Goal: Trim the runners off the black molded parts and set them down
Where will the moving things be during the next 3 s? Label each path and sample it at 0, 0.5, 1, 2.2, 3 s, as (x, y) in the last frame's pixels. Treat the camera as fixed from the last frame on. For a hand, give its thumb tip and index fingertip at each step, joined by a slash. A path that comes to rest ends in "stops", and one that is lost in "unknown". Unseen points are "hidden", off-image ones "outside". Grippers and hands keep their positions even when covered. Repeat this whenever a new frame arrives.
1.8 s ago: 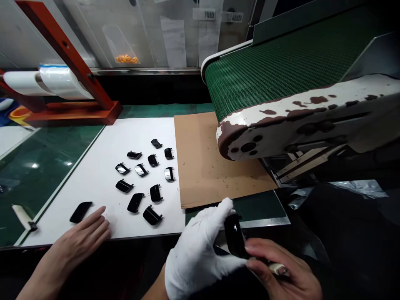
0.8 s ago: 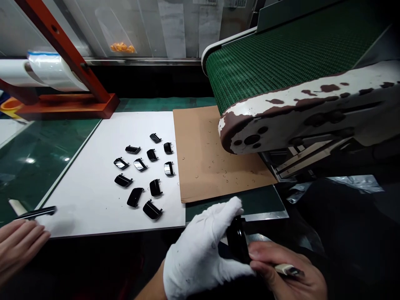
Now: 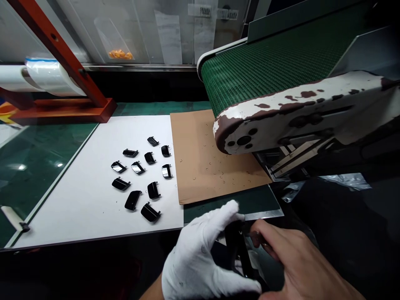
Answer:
glossy black molded part: (239, 250) (246, 258) (242, 254) (235, 240) (233, 241)
cream-handled trimming knife: (250, 238) (252, 237) (248, 238) (244, 245) hidden
left hand: (268, 299)/(237, 204) (270, 292)/(241, 206) (264, 291)/(238, 209) (251, 270)/(230, 204) (246, 288)/(227, 202)
right hand: outside/(258, 257) outside/(245, 249) outside/(241, 241) (243, 287)/(245, 257) (229, 291)/(241, 251)

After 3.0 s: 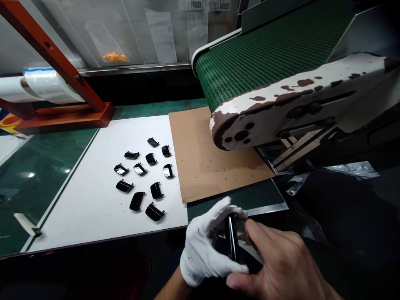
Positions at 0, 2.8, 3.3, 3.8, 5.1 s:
glossy black molded part: (232, 238) hidden hidden (108, 208) (108, 208)
glossy black molded part: hidden outside outside (212, 227) (221, 225)
glossy black molded part: hidden outside outside (231, 225) (262, 223)
cream-handled trimming knife: hidden hidden hidden (254, 227) (244, 253)
left hand: (249, 283)/(228, 199) outside outside (209, 222)/(217, 218) (240, 254)/(217, 190)

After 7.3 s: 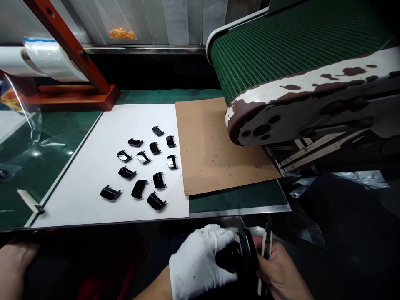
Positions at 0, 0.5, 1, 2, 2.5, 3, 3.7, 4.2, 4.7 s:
glossy black molded part: (229, 257) (205, 188) (203, 181) stops
glossy black molded part: (248, 250) hidden hidden (232, 236) (238, 240) (236, 232) (233, 219) (241, 239) (241, 247)
cream-handled trimming knife: (264, 254) hidden hidden (275, 249) (280, 250) (265, 254) (345, 240) (261, 239) (251, 235)
left hand: (242, 276)/(246, 250) (212, 199)/(215, 177) (224, 233)/(216, 185) (245, 250)/(240, 206) (254, 257)/(252, 221) (242, 240)/(248, 232) (252, 239)/(238, 193) (266, 272)/(246, 202) (268, 282)/(251, 207)

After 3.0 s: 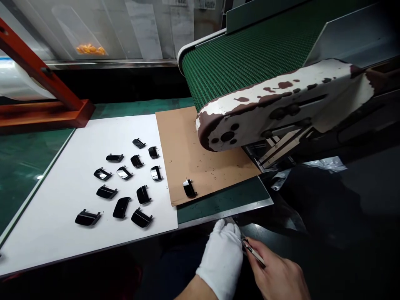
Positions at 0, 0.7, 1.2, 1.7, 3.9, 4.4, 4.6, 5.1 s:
glossy black molded part: (222, 236) (216, 224) (224, 243) (224, 251) (217, 242) (212, 241) stops
cream-handled trimming knife: (254, 253) (317, 224) (242, 239) (234, 237) (262, 263) (278, 260) (250, 252) (250, 260)
left hand: (233, 243)/(238, 233) (236, 241)/(219, 197) (249, 271)/(225, 205) (250, 281)/(230, 209) (240, 285)/(215, 206) (235, 276)/(211, 207) (235, 273)/(211, 207) (235, 268)/(215, 208)
right hand: (249, 247)/(242, 244) (316, 197)/(301, 193) (232, 299)/(242, 251) outside/(225, 240) (238, 299)/(235, 250) (259, 278)/(249, 262) outside/(232, 252) (227, 289)/(221, 236)

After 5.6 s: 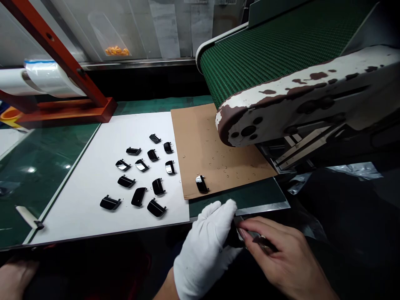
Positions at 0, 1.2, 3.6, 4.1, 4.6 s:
glossy black molded part: (202, 184) (202, 184) (202, 184) (202, 184) (205, 194)
glossy black molded part: (234, 235) (226, 229) hidden (97, 184) (97, 184)
cream-handled trimming knife: (259, 240) (274, 252) hidden hidden (248, 213)
left hand: (239, 241)/(232, 203) (246, 242)/(225, 193) unknown
right hand: (246, 232)/(234, 236) (243, 246)/(239, 240) unknown

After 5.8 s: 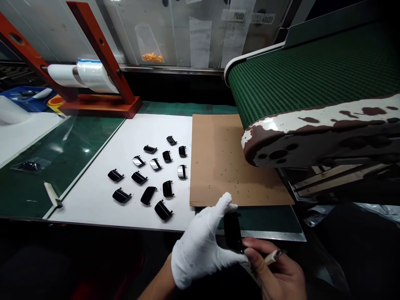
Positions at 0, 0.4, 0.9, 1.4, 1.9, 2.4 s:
glossy black molded part: (233, 232) (231, 235) (230, 240) (237, 251) (240, 255) (237, 253)
cream-handled trimming knife: (271, 258) (266, 258) (267, 240) (263, 251) (257, 245) (253, 245)
left hand: (249, 262)/(229, 193) (248, 260)/(237, 201) (253, 281)/(236, 201) outside/(244, 207) outside/(250, 211) (260, 294)/(243, 208)
right hand: (247, 247)/(245, 246) (243, 252)/(241, 253) (272, 243)/(256, 242) outside/(259, 261) outside/(247, 247) (245, 299)/(245, 241)

